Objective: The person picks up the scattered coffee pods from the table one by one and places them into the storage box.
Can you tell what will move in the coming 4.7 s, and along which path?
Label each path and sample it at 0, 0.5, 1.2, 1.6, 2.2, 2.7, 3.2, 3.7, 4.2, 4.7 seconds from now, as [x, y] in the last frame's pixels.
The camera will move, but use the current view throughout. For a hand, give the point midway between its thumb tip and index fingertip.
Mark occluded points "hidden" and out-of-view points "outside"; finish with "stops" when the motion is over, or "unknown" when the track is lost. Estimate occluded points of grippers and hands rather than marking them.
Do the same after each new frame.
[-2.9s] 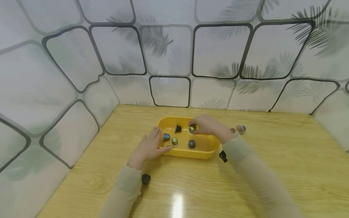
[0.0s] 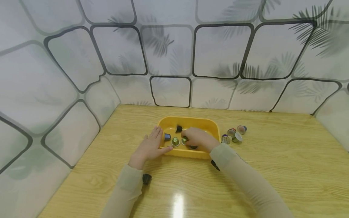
right hand: [184, 142] [183, 139] [186, 135] [196, 132] [210, 130] [222, 131] [231, 134] [235, 135] stops

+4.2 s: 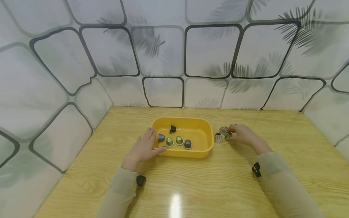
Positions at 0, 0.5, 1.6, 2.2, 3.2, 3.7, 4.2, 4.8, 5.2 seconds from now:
olive green coffee pod: [228, 137] [228, 136] [228, 137] [227, 134] [217, 130] [212, 131] [206, 132] [204, 134] [202, 136]
right hand: [228, 135] [227, 135] [227, 136] [227, 132] [216, 132] [210, 131] [206, 133] [203, 133] [201, 135]

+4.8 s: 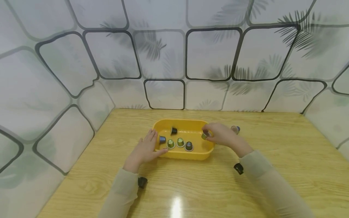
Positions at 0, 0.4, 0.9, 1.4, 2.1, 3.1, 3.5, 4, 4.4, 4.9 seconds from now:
olive green coffee pod: [205, 136] [203, 137] [202, 139] [202, 140] [200, 141] [201, 142] [201, 143] [203, 144] stops
right hand: [204, 135] [202, 137] [202, 139] [201, 141] [201, 142] [201, 143] [201, 144] [200, 143] [199, 140] [203, 136]

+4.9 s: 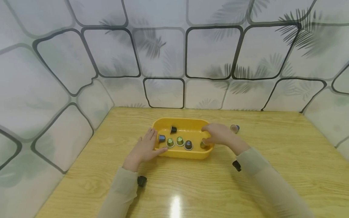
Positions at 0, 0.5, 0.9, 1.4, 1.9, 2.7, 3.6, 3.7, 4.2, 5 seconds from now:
dark purple coffee pod: hidden [219, 139] [219, 139] [219, 138] [218, 138] [218, 139] [220, 134] [220, 133] [215, 131] [201, 131]
right hand: [203, 135] [211, 133] [215, 133] [217, 136] [218, 138] [217, 140] [219, 136] [219, 135] [212, 132] [198, 133]

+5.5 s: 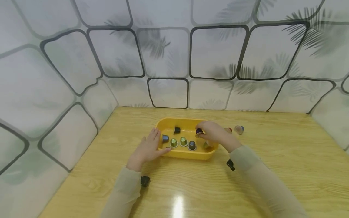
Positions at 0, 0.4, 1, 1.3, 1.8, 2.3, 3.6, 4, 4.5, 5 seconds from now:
dark purple coffee pod: [199, 132] [198, 135] [198, 139] [198, 139] [198, 140] stops
right hand: [197, 134] [196, 137] [197, 141] [198, 141] [197, 142] [197, 141] [196, 140] [196, 140] [195, 137] [204, 130]

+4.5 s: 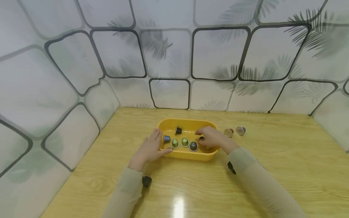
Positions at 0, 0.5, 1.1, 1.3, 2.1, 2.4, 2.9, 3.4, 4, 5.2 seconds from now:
dark red coffee pod: [228, 133] hidden hidden hidden hidden hidden [227, 135] [228, 136] [226, 125] [199, 133]
right hand: [197, 138] [205, 130] [220, 126] [223, 125] [226, 129] [227, 133] [229, 136] [229, 136] [224, 125] [196, 134]

